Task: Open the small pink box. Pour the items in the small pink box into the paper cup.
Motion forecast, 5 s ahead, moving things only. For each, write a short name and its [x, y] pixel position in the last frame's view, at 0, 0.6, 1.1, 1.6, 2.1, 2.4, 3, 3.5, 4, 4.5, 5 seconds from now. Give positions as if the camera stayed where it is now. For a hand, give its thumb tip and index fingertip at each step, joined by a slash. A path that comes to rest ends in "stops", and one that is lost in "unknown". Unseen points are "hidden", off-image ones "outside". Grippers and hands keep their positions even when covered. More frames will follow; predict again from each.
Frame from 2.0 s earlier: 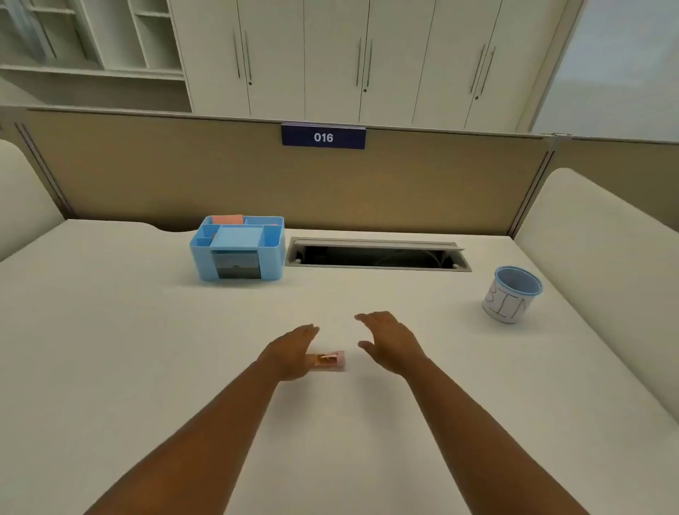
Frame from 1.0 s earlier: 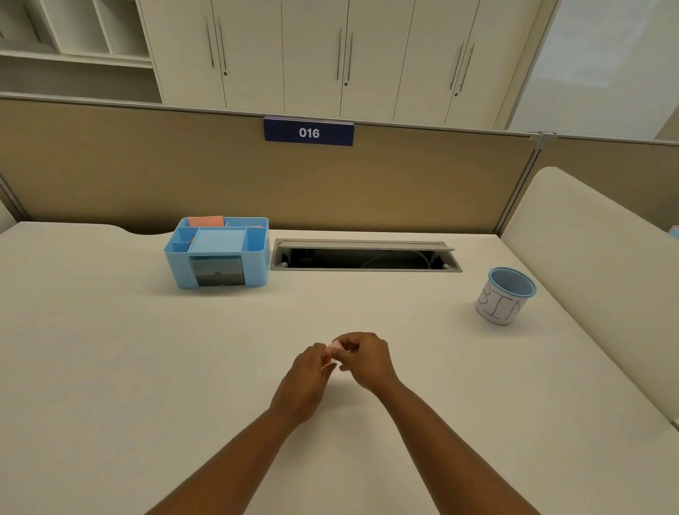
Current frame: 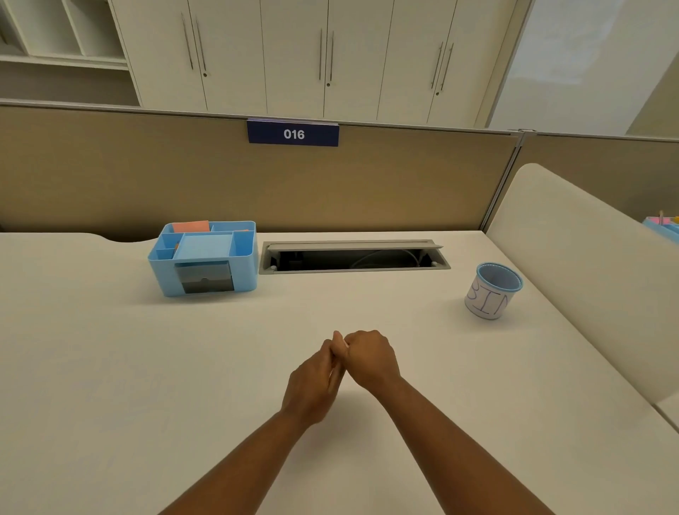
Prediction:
small clear pink box body: hidden hidden hidden [311, 343] [305, 341] [308, 339] [386, 323] [484, 298] [516, 270] [505, 269] [509, 271]
small pink box cap: hidden hidden hidden [352, 340] [347, 361] [352, 365] stops
small orange-brown bits: hidden hidden hidden [309, 348] [301, 347] [304, 345] [392, 336] [489, 301] [512, 268] [500, 271] [499, 279]
left hand: [342, 351]/[344, 352] [344, 356]/[340, 350] [346, 352]/[345, 351] [319, 346]/[318, 342] [317, 348]/[307, 337] [319, 343]/[314, 331] [393, 324]/[388, 310] [400, 334]/[385, 312] [415, 333]/[395, 308] stops
right hand: [336, 331]/[356, 362] [330, 338]/[345, 368] [333, 334]/[345, 362] [343, 342]/[345, 341] [342, 361]/[344, 353] [347, 367]/[356, 354] [400, 332]/[386, 328] [494, 307]/[492, 305] [520, 273]/[532, 273] [513, 267]/[518, 268] [514, 267]/[519, 255]

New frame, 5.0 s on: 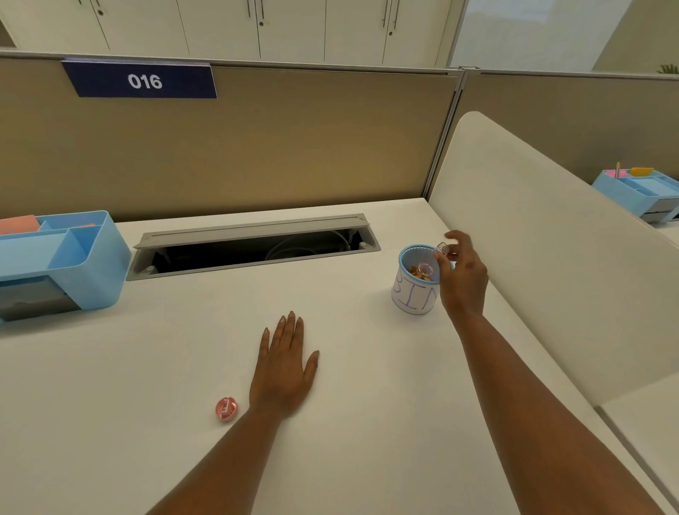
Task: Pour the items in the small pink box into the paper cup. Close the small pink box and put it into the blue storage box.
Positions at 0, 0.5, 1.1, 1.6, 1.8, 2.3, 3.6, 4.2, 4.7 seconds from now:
small clear pink box body: [433, 260] [432, 265] [430, 237] [362, 259] [330, 270] [203, 288] [141, 359] [148, 363] [147, 371]
small pink box cap: [226, 409] [226, 409] [226, 409] [228, 407] [229, 407] [231, 405] [182, 339] [168, 354] [172, 361]
left hand: [313, 351]/[298, 311] [313, 351]/[298, 312] [321, 352]/[298, 314] [366, 277]/[348, 240] [331, 261]/[332, 249] [199, 270]/[209, 267] [154, 368]/[136, 355] [150, 368]/[157, 364] [153, 381]/[163, 376]
right hand: [440, 253]/[446, 238] [437, 253]/[447, 247] [449, 251]/[445, 254] [377, 262]/[364, 274] [348, 272]/[328, 291] [217, 426]/[234, 382] [170, 355]/[163, 319] [163, 367]/[152, 339] [157, 372]/[164, 346]

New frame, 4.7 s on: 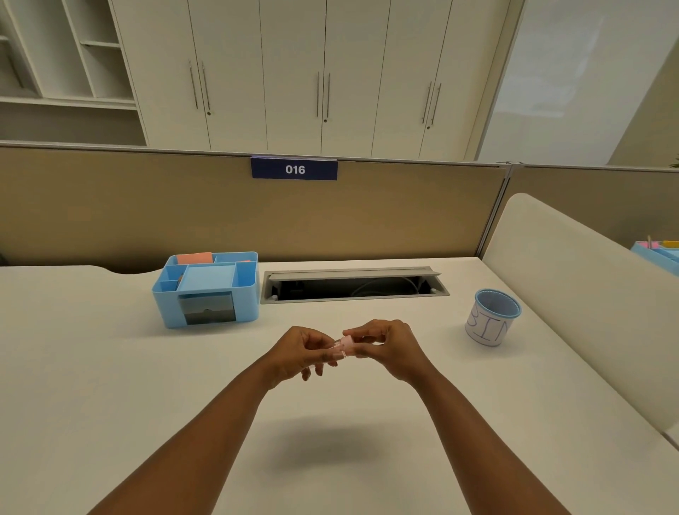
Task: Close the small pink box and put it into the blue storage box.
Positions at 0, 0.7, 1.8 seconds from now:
small clear pink box body: [335, 347] [313, 348] [206, 279]
small pink box cap: [347, 344] [334, 343] [225, 277]
left hand: [340, 353]/[343, 353] [307, 360]/[291, 334] [216, 375]/[206, 374]
right hand: [346, 346]/[344, 332] [328, 345]/[331, 338] [218, 273]/[226, 272]

